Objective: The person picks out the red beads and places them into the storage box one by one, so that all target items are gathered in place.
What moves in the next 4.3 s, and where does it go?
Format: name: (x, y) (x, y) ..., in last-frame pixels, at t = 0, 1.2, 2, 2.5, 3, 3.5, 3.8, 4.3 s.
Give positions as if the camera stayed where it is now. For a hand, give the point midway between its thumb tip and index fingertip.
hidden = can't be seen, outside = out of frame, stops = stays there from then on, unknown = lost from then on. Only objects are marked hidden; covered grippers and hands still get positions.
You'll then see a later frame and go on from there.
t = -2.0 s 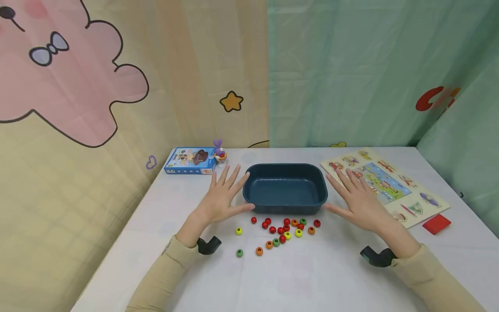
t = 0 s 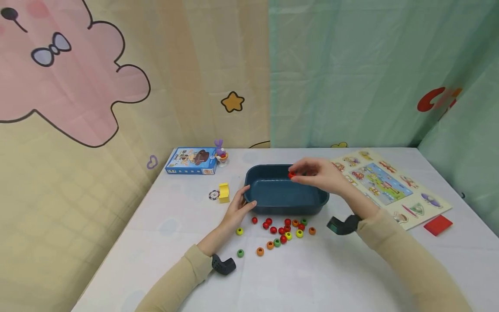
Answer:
red bead: (292, 175) (261, 184) stops
red bead: (302, 227) (302, 227) (302, 227) (302, 227) (300, 227) (302, 230) (302, 223) (283, 178)
right hand: (292, 178) (258, 184) (272, 180) (300, 223) (301, 229) (300, 233) (301, 225) (281, 180)

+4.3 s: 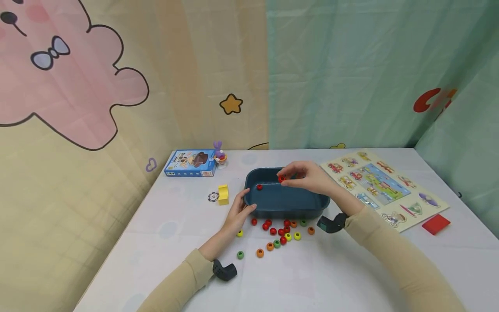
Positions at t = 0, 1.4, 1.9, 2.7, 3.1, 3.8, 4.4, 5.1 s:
red bead: (281, 179) (264, 185) stops
right hand: (279, 180) (263, 185) (261, 187) (268, 173) (286, 220) (286, 230) stops

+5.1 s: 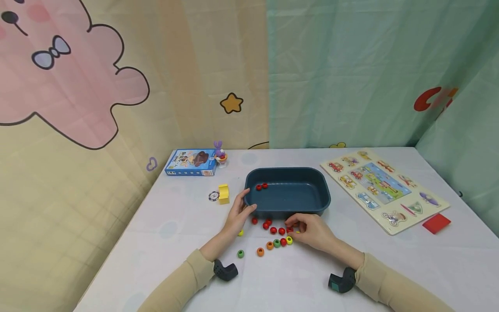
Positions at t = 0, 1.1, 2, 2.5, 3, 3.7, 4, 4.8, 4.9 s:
red bead: (289, 229) (271, 159) (270, 184) stops
right hand: (286, 231) (270, 159) (266, 183) (266, 185) (269, 173) (289, 216) (288, 227) stops

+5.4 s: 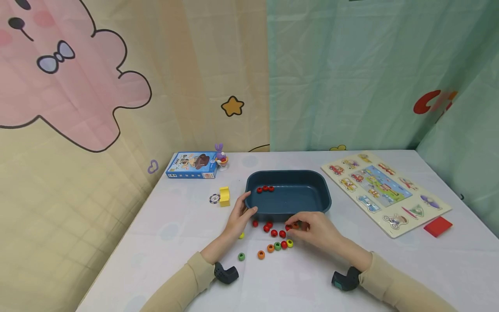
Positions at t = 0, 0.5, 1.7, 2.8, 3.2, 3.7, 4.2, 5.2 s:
red bead: (288, 228) (277, 182) (276, 188) stops
red bead: (282, 234) (282, 234) (282, 234) (282, 234) (282, 234) (282, 234) (281, 234) (282, 209)
right hand: (287, 230) (277, 183) (274, 187) (275, 174) (281, 214) (278, 236) (279, 237) (281, 212)

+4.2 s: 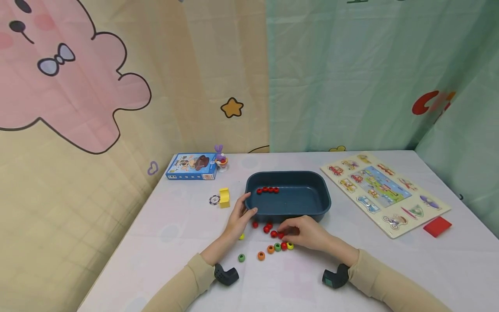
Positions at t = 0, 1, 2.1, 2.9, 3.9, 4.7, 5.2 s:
red bead: (281, 235) (281, 210) (281, 182) (281, 189) stops
right hand: (279, 237) (281, 212) (278, 182) (279, 188) (272, 235) stops

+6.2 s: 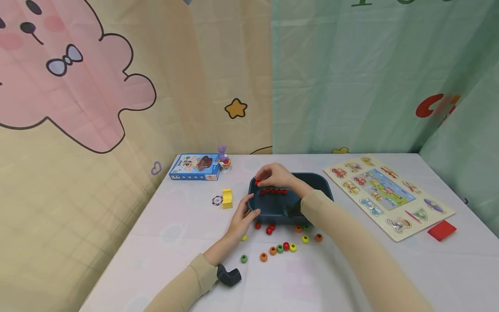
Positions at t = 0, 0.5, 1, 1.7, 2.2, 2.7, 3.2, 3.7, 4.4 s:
red bead: (258, 183) (264, 193) (262, 199) stops
red bead: (269, 231) (269, 231) (269, 231) (269, 231) (269, 231) (269, 232) (271, 239) (271, 201) (268, 185)
right hand: (255, 183) (261, 191) (259, 198) (267, 197) (265, 236) (267, 237) (266, 242) (267, 203) (265, 185)

